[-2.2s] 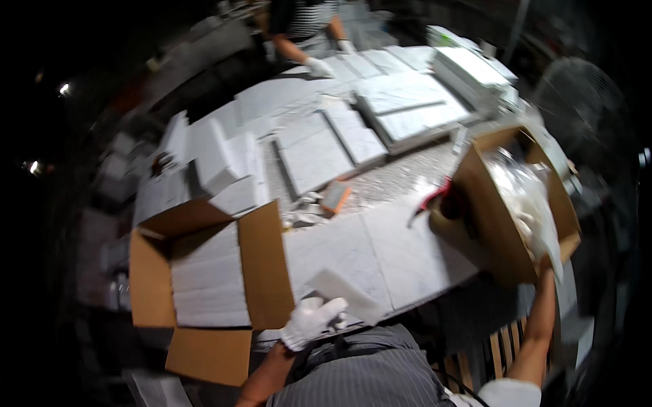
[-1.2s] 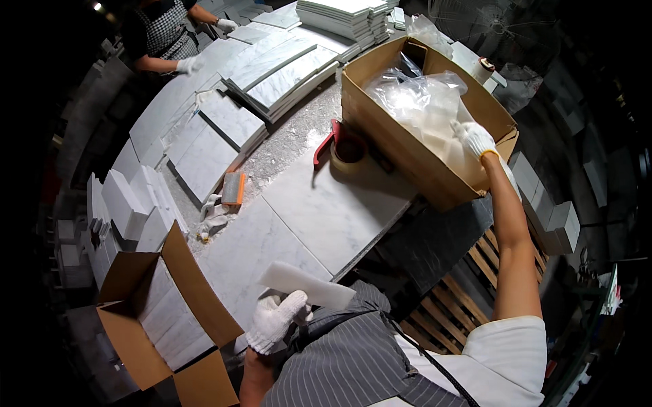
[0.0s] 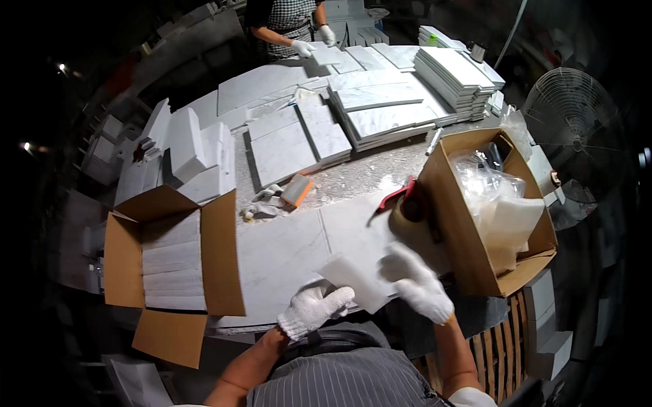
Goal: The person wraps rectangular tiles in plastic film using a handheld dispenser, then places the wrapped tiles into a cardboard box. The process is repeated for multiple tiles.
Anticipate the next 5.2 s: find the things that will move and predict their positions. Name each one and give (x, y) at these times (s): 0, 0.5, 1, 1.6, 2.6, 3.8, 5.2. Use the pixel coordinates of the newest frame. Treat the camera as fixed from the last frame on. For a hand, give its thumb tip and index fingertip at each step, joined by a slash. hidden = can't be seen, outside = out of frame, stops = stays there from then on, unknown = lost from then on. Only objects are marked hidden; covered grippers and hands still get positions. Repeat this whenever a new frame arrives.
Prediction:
small white foam strip: (354, 284) (307, 255) (172, 269) (166, 273) (179, 271) hidden hidden
left hand: (349, 293)/(351, 295) (177, 284)/(168, 273) (182, 301)/(171, 288) (187, 299)/(175, 289) (173, 277)/(173, 271) (162, 276)/(158, 262) (174, 309)/(161, 300)
right hand: (395, 286)/(397, 252) (310, 268)/(313, 255) (176, 284)/(183, 269) (175, 278)/(173, 269) (186, 272)/(185, 269) (230, 266)/(235, 252) (183, 274)/(172, 261)

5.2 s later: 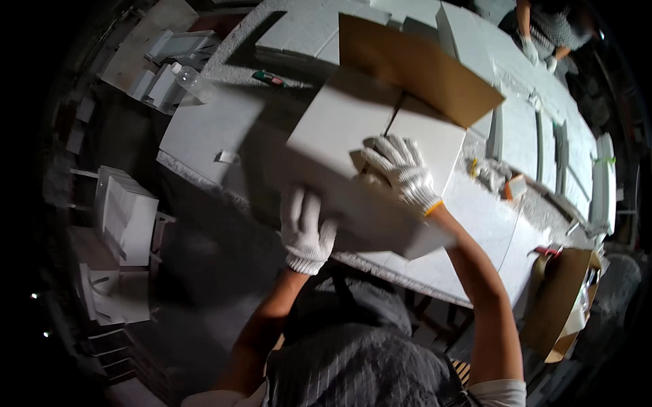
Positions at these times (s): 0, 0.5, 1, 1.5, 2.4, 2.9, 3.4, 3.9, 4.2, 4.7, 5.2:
white cardboard box of tiles: (372, 158) (366, 152) (365, 152) (374, 158) (364, 165) (368, 170) (348, 167) (353, 170) (363, 169) (368, 171) (340, 172)
left hand: (334, 219)/(315, 194) (337, 195)/(334, 171) (342, 164)/(337, 158) (381, 95)/(370, 78) (378, 97)/(366, 95) (401, 103)/(386, 101) (400, 116)/(395, 103) (385, 142)/(383, 118) (346, 124)/(331, 101) (337, 119)/(324, 99) (307, 111)/(298, 94)
right hand: (373, 178)/(366, 151) (481, 101)/(485, 116) (403, 160)/(416, 168) (409, 157)/(418, 155) (407, 116)/(418, 114) (420, 114)/(432, 117) (414, 125)/(424, 120) (395, 138)/(411, 120) (395, 141)/(414, 123) (394, 190)/(401, 161) (536, 260)/(547, 268)

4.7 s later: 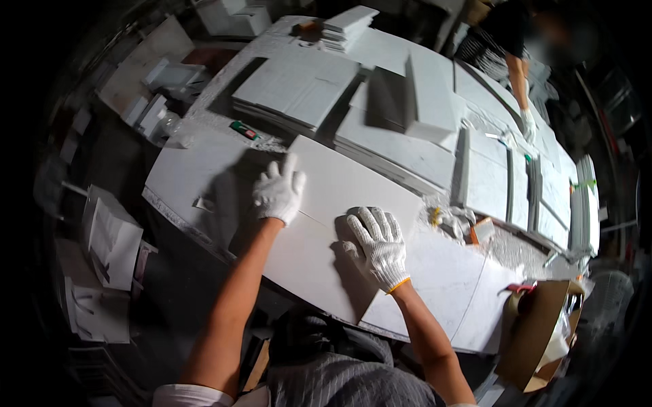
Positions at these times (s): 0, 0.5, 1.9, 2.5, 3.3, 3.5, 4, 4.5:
white cardboard box of tiles: (326, 226) (306, 222) (319, 229) (302, 208) (302, 208) (302, 208) (302, 209) (312, 223)
red tape dispenser: (517, 297) (517, 297) (340, 224) (346, 247) (315, 225) (311, 222) (311, 221) (306, 215)
left hand: (300, 175)/(290, 155) (275, 166)/(268, 148) (305, 175)/(288, 153) (315, 214)/(317, 224) (239, 174)/(245, 182) (246, 184)/(251, 193) (265, 195)/(257, 190) (264, 182)/(270, 162)
right hand: (348, 244)/(354, 218) (507, 298)/(520, 304) (332, 251)/(338, 227) (340, 279)/(333, 238) (311, 243)/(324, 217) (306, 237)/(321, 213) (308, 235)/(322, 214) (302, 227)/(321, 209)

